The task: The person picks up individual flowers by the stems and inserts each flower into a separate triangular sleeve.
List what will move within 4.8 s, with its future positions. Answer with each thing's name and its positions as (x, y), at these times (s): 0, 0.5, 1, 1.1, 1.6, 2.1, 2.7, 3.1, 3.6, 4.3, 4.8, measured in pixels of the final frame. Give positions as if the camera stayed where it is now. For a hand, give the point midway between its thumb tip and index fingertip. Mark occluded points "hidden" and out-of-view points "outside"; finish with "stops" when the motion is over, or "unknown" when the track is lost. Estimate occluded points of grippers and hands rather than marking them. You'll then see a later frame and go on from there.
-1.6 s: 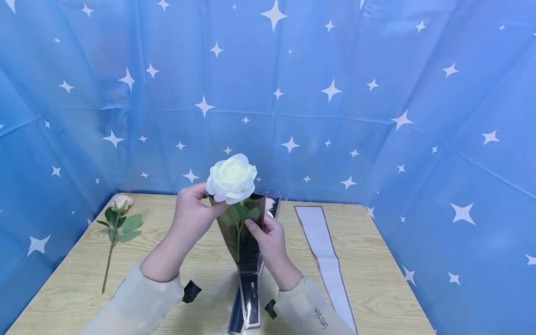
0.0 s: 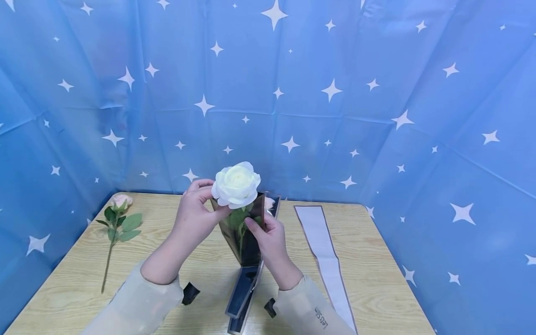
white rose: (239, 209) (243, 210) (244, 211) (243, 212) (242, 213) (243, 216) stops
left hand: (239, 201) (239, 199) (241, 201) (244, 204) (246, 198) (244, 196) (251, 200) (251, 199) stops
right hand: (253, 216) (257, 216) (259, 216) (259, 216) (258, 216) (260, 214) (261, 212) (262, 214) (262, 215) (265, 207) (264, 201)

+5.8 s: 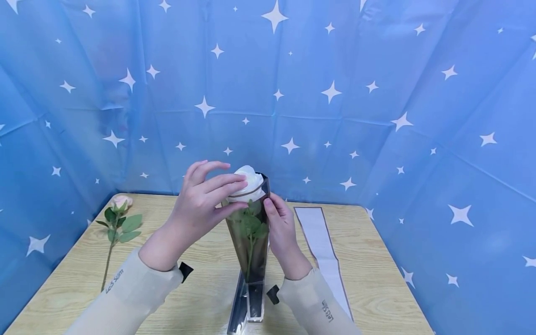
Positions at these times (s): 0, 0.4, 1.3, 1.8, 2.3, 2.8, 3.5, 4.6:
white rose: (249, 217) (249, 218) (249, 221) (250, 222) (249, 225) (256, 221) (254, 219) (252, 205)
black triangular flower sleeve: (250, 244) (252, 243) (251, 242) (251, 242) (252, 242) (255, 239) (252, 237) (247, 229)
left hand: (253, 194) (254, 195) (255, 201) (256, 201) (257, 204) (243, 191) (243, 222) (238, 213)
right hand: (269, 196) (269, 197) (270, 197) (270, 195) (270, 195) (281, 192) (280, 191) (276, 205)

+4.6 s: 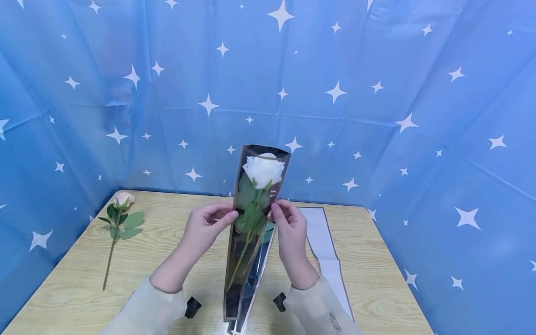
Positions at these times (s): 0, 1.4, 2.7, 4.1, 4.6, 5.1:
white rose: (255, 204) (240, 211) (238, 228) stops
black triangular flower sleeve: (250, 228) (239, 245) (241, 257) stops
left hand: (242, 212) (244, 268) (243, 268) (114, 255) (111, 260) (122, 259)
right hand: (279, 204) (274, 217) (314, 249) (343, 252) (337, 257) (341, 254)

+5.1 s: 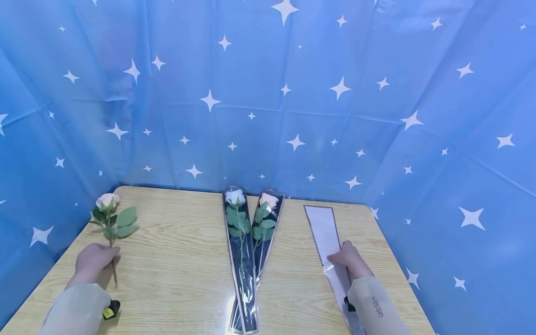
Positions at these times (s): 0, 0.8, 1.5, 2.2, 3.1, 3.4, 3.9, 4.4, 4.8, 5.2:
pink rose: (110, 229) (124, 220) (141, 197) (162, 182) (177, 180) (181, 181) (187, 173) (187, 159) (175, 150) (161, 142)
white triangular flower sleeve: (332, 254) (336, 240) (329, 218) (306, 231) (292, 231) (285, 235) (281, 245) (272, 247) (263, 248) (260, 253)
left hand: (123, 255) (130, 235) (151, 216) (173, 208) (186, 210) (189, 210) (196, 205) (200, 195) (199, 187) (194, 177)
right hand: (343, 253) (351, 239) (344, 214) (324, 205) (310, 206) (306, 205) (291, 212) (275, 219) (267, 230) (264, 232)

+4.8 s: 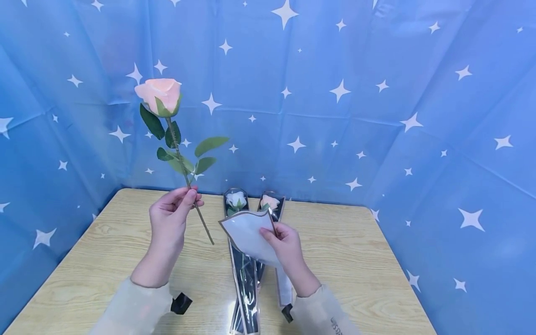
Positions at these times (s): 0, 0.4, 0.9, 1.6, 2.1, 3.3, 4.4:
pink rose: (178, 153) (165, 145) (150, 139) (187, 144) (211, 155) (226, 171) (229, 176)
left hand: (201, 189) (196, 180) (194, 171) (218, 185) (234, 193) (242, 200) (243, 198)

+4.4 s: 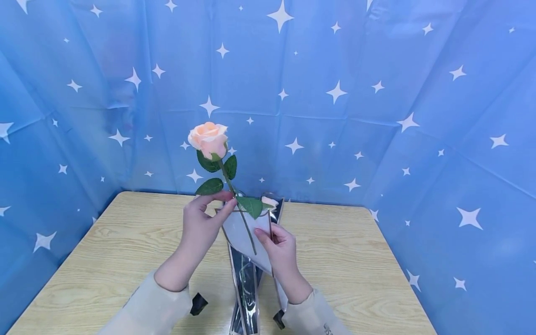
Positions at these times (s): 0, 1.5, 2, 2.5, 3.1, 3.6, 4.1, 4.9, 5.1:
pink rose: (226, 178) (235, 188) (234, 191) (229, 185) (231, 189) (218, 184) (233, 189) (231, 189) (227, 186)
left hand: (240, 199) (243, 202) (243, 203) (238, 199) (240, 195) (231, 189) (241, 197) (237, 193) (232, 192)

